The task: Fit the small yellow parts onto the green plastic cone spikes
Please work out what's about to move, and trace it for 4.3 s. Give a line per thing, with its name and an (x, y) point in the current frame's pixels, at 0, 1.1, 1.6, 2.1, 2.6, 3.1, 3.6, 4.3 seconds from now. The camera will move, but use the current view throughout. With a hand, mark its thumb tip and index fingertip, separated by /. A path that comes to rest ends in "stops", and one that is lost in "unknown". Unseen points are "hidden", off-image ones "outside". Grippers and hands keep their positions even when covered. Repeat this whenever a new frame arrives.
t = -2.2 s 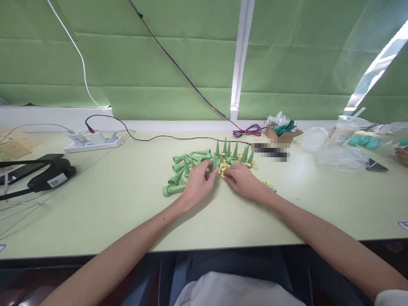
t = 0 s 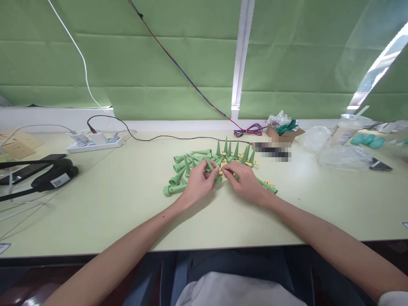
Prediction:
right hand: (225, 171)/(221, 175) (224, 172)/(221, 177) (226, 171)/(224, 177) (226, 171)/(229, 180) (225, 171)/(226, 178) (223, 175)/(220, 175) (224, 175)/(225, 180) (224, 171)/(233, 180)

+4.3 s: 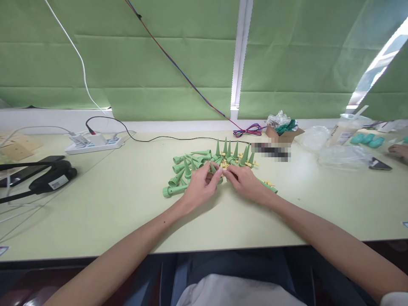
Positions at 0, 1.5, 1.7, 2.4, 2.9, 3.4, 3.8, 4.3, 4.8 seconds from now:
green plastic cone spike: (214, 172) (220, 171) (221, 171) (220, 169) (220, 169) (222, 166) (224, 167) (224, 165) (226, 178)
left hand: (223, 170)/(219, 174) (216, 162)/(220, 187) (217, 162)/(223, 187) (217, 162)/(226, 182) (219, 163)/(226, 175) (223, 169)/(221, 158) (223, 173)/(225, 161) (224, 170)/(223, 162) (224, 169)/(220, 183)
right hand: (224, 171)/(233, 180) (230, 167)/(229, 172) (231, 167)/(230, 171) (231, 166)/(231, 170) (231, 165)/(232, 169) (231, 164)/(234, 171) (231, 163)/(237, 175) (232, 162)/(236, 173) (230, 164)/(232, 173)

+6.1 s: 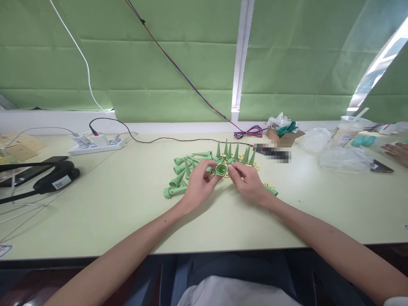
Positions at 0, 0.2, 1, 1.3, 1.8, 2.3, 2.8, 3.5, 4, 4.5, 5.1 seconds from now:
left hand: (222, 173)/(219, 169) (220, 171)/(217, 174) (225, 171)/(221, 178) (226, 176)/(224, 177) (224, 176)/(224, 172) (221, 168)/(221, 186) (224, 171)/(219, 182) (225, 176)/(218, 177) (226, 176)/(222, 171) (225, 170)/(221, 181) (226, 171)/(223, 197)

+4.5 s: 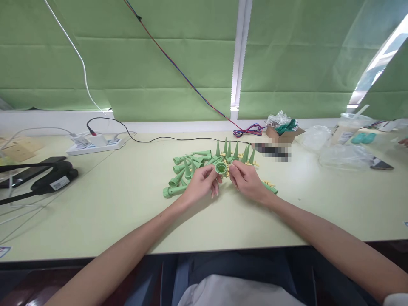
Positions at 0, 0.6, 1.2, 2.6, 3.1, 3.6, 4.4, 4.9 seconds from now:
green plastic cone spike: (221, 169) (220, 176) (220, 177) (223, 172) (225, 168) (226, 173) (229, 179) (226, 174)
left hand: (224, 168)/(221, 179) (225, 169)/(223, 195) (223, 167)/(223, 181) (226, 177)/(225, 173) (221, 165)/(216, 180) (224, 169)/(224, 186) (230, 183)/(221, 184) (228, 181)/(216, 184)
right hand: (230, 166)/(236, 179) (227, 170)/(234, 182) (225, 173)/(231, 181) (229, 167)/(237, 178) stops

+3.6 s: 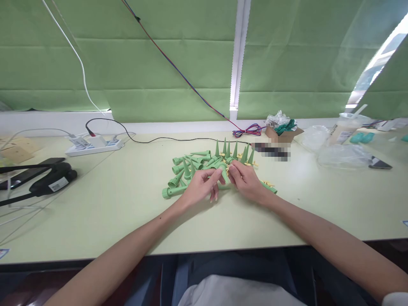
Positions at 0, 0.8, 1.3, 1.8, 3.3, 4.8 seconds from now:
left hand: (223, 170)/(223, 186) (229, 183)/(220, 185) (227, 181)/(216, 184) (223, 179)/(224, 179) (222, 169)/(217, 179) (220, 169)/(220, 190)
right hand: (230, 167)/(234, 179) (230, 166)/(236, 179) (229, 165)/(238, 185) (228, 166)/(238, 186) (225, 171)/(229, 179) (229, 166)/(234, 178)

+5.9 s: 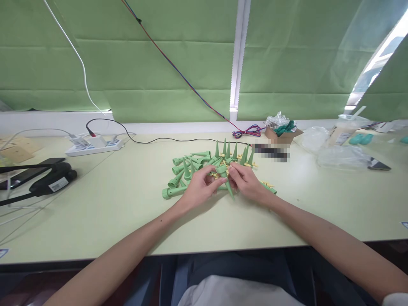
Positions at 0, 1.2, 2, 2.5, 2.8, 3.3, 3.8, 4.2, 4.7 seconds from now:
left hand: (227, 179)/(220, 174) (218, 180)/(222, 173) (223, 169)/(222, 181) (226, 178)/(219, 186) (227, 179)/(216, 186) (226, 182)/(225, 185) (222, 183)/(230, 178) (221, 175)/(225, 172) (225, 177)/(219, 183)

